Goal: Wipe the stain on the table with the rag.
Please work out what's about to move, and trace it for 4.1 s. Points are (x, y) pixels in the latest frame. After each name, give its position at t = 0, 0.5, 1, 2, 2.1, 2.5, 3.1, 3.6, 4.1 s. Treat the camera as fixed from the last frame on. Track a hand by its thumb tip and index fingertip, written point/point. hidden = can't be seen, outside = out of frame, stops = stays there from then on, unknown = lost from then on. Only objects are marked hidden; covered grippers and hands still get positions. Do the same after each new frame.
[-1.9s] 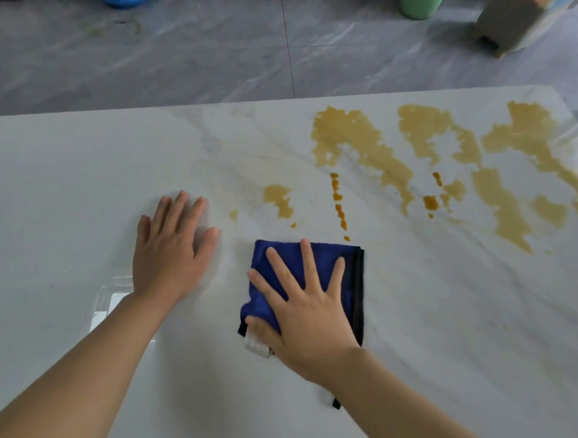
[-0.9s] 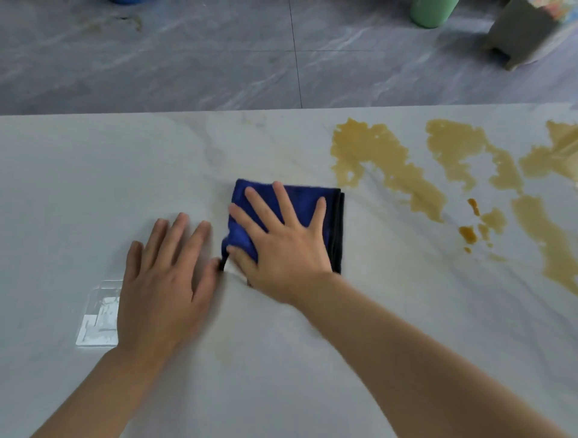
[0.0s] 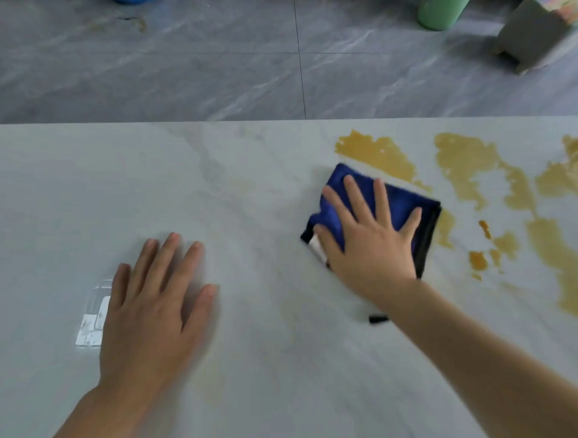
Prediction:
blue rag with black trim: (375, 221) (395, 170) (409, 154) (431, 170) (456, 161) (457, 229) (498, 264) (504, 321) (446, 319)
right hand: (315, 226)/(325, 185) (346, 162)/(354, 132) (360, 143)/(366, 115) (380, 164)/(381, 132) (409, 152)/(409, 124) (401, 233)/(399, 192) (439, 274)/(440, 225) (430, 328)/(427, 282) (384, 332)/(382, 281)

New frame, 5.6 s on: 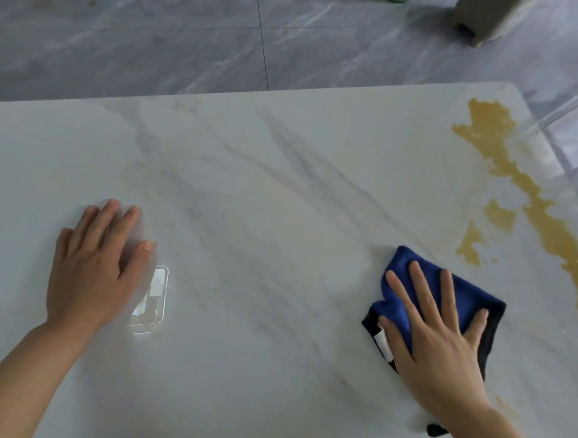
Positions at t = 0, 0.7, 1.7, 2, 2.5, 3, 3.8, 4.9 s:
blue rag with black trim: (436, 316) (438, 325) (484, 137) (443, 148) (494, 147) (513, 136) (471, 165) (502, 246)
left hand: (144, 243)/(134, 210) (279, 223)/(262, 190) (381, 180)/(359, 157) (382, 179)/(360, 156) (389, 172)/(356, 161) (390, 172)/(356, 163) (393, 171)/(356, 159) (385, 181)/(360, 152)
right hand: (379, 313)/(390, 273) (382, 313)/(388, 286) (480, 115)/(470, 89) (402, 155)/(395, 122) (448, 158)/(446, 123) (472, 134)/(470, 107) (432, 170)/(421, 141) (465, 259)/(448, 224)

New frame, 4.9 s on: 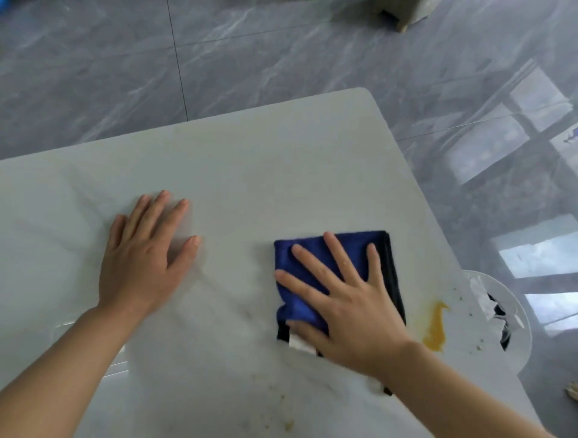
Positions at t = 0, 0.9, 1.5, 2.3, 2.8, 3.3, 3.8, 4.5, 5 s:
blue rag with black trim: (338, 291) (432, 366) (339, 399) outside outside outside outside outside outside
left hand: (193, 237)/(183, 200) (194, 237)/(184, 200) (194, 236)/(184, 198) (194, 234)/(184, 196) (194, 234)/(182, 195) (194, 235)/(184, 195) (194, 233)/(183, 194) (196, 231)/(183, 194) outside/(153, 383)
right hand: (289, 317)/(285, 270) (368, 372)/(372, 314) (274, 435)/(278, 362) outside outside/(363, 373) outside/(443, 377) outside/(249, 421) outside outside

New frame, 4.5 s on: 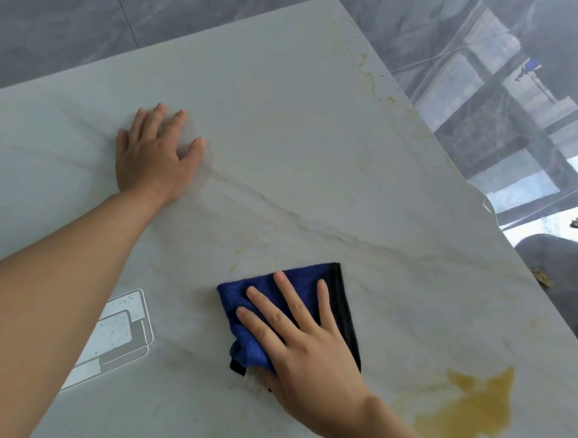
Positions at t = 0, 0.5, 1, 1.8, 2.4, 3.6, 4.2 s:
blue rag with black trim: (291, 323) (292, 329) (438, 432) (345, 409) (355, 365) (460, 277) (509, 347)
left hand: (199, 140)/(179, 110) (207, 299)/(191, 260) outside/(246, 395) outside/(240, 391) outside/(242, 392) outside/(244, 392) outside/(242, 390)
right hand: (253, 361)/(247, 312) (260, 358)/(246, 300) (425, 403)/outside outside/(287, 394) (306, 410)/(296, 344) (407, 289)/(398, 236) (454, 360)/(438, 302)

